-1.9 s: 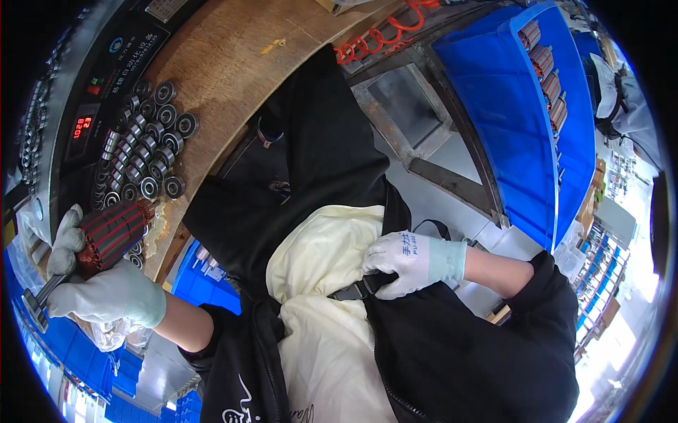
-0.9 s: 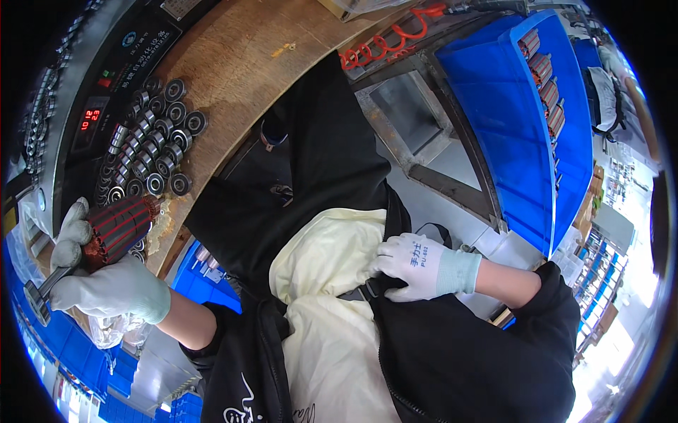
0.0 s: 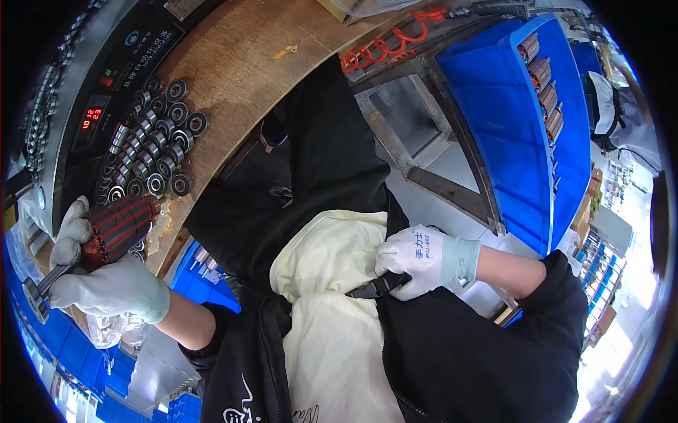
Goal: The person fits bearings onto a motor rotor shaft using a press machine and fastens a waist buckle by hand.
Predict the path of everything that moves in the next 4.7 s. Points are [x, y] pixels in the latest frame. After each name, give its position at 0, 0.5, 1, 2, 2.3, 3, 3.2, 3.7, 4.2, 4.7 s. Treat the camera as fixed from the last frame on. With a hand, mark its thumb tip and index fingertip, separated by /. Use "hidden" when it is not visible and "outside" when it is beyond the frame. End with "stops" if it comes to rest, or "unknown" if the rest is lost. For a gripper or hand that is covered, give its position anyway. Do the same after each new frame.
right hand: [396, 289]/[387, 270] [413, 281]/[400, 264] [398, 283]/[388, 265] [402, 274]/[392, 265] [404, 266]/[393, 262] [413, 272]/[402, 257] [401, 282]/[383, 266] [396, 283]/[387, 268] [405, 280]/[393, 264] [405, 281]/[394, 265]

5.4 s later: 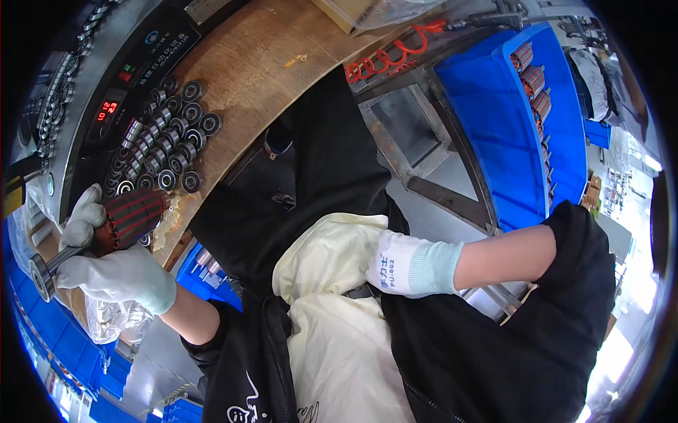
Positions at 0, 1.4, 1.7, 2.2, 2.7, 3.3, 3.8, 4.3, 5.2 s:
red and copper motor rotor with a bearing on its shaft: [125, 221] [130, 206] [132, 195] [130, 185] [129, 178] [126, 172] [125, 173] [129, 170] [115, 231]
left hand: [56, 274]/[94, 209] [121, 202]/[146, 187] [126, 195]/[146, 181] [118, 194]/[144, 172] [121, 186]/[144, 170] [122, 182]/[141, 162] [120, 184]/[141, 165] [120, 179]/[143, 162] [68, 258]/[104, 212]
right hand: [398, 278]/[394, 271] [391, 260]/[389, 244] [386, 241]/[383, 229] [376, 201]/[375, 203] [384, 199]/[378, 203] [372, 197]/[366, 198] [383, 199]/[375, 197] [360, 236]/[346, 215] [382, 280]/[368, 260]

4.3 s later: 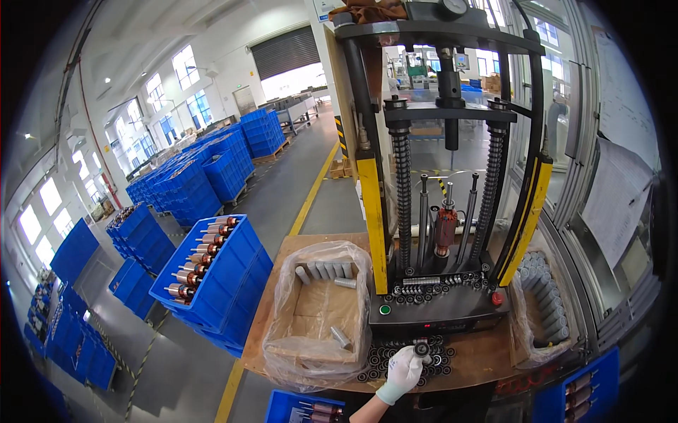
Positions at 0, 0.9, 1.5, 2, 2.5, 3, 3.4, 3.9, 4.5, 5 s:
red and copper motor rotor with a bearing on its shaft: [421, 353] [413, 364] stops
left hand: [418, 352]/[424, 356] [401, 348]/[408, 354] [398, 347]/[403, 350] [395, 343]/[402, 349] [401, 345]/[403, 351] [398, 347]/[401, 349] [393, 345]/[403, 352] [394, 345]/[402, 351] [402, 347]/[404, 350] [399, 346]/[403, 351]

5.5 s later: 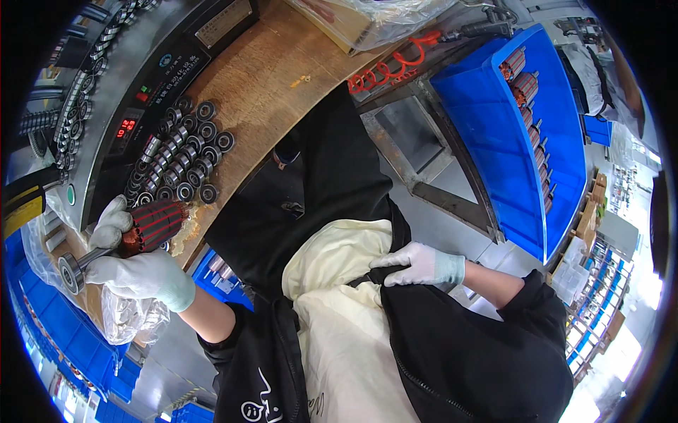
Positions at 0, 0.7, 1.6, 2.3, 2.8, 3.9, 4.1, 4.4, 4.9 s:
left hand: [83, 271]/[121, 222] [113, 228]/[147, 205] [80, 265]/[114, 219] [76, 275]/[118, 227] [79, 274]/[118, 230] [80, 276]/[116, 226] [79, 275]/[118, 229] [77, 272]/[117, 231] [78, 268]/[109, 225]
right hand: [384, 283]/[371, 264] [371, 268]/[365, 250] [406, 262]/[394, 254] [415, 264]/[410, 252] [442, 227]/[446, 229] [433, 230]/[429, 222] [423, 260]/[409, 247] [432, 252]/[423, 244] [428, 248]/[424, 246]

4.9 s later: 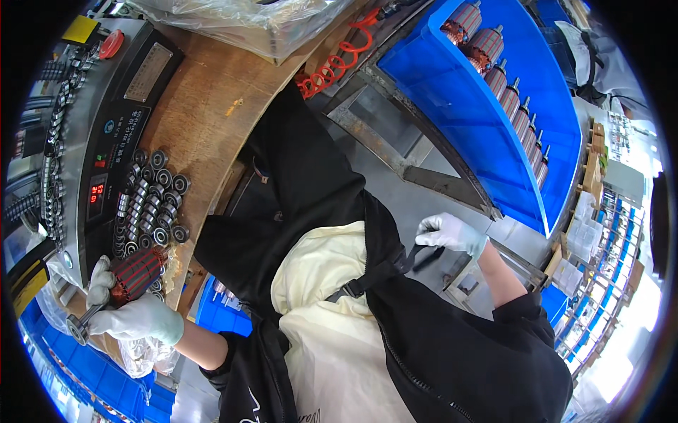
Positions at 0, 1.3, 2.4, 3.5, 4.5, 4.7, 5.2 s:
red and copper motor rotor with a bearing on its shaft: [135, 276] [133, 273] [132, 270] [131, 273] [137, 271] [135, 278] [124, 285]
left hand: [88, 320]/[105, 278] [87, 313]/[110, 265] [82, 312]/[105, 267] [80, 315]/[103, 262] [100, 299]/[98, 258] [96, 319]/[99, 272] [105, 293]/[119, 259]
right hand: [418, 241]/[415, 238] [416, 276]/[403, 266] [421, 276]/[416, 267] [435, 280]/[423, 275] outside/[348, 421] [379, 400]/[349, 391] [306, 263]/[294, 254]

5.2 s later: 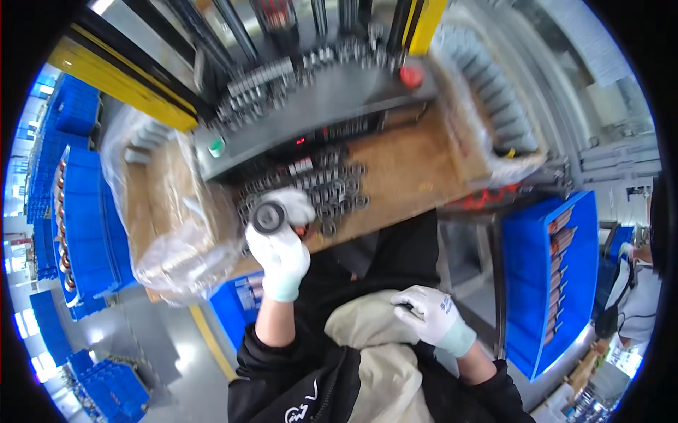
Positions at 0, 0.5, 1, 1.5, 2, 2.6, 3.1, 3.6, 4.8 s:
red and copper motor rotor with a bearing on its shaft: [288, 224] [300, 205] [274, 208] [284, 219] [289, 219] [308, 201] [295, 211] [281, 197] outside
red and copper motor rotor: [275, 13] [275, 13] outside [615, 228] [539, 252] [564, 268] stops
small steel ball bearing: hidden hidden hidden hidden hidden hidden [315, 40] [285, 17] hidden
left hand: [273, 213]/[293, 202] [295, 205]/[310, 203] [275, 200]/[288, 199] [239, 195]/[272, 198] [255, 197]/[279, 198] [300, 198]/[318, 200] [288, 209]/[304, 209] [279, 195]/[301, 198] outside
right hand: [402, 310]/[398, 300] [294, 31]/outside outside [621, 226]/[638, 222] [567, 235]/[567, 230] [399, 140]/[394, 115] [309, 45]/[315, 34] [289, 41]/[291, 19] [381, 170]/[380, 161]

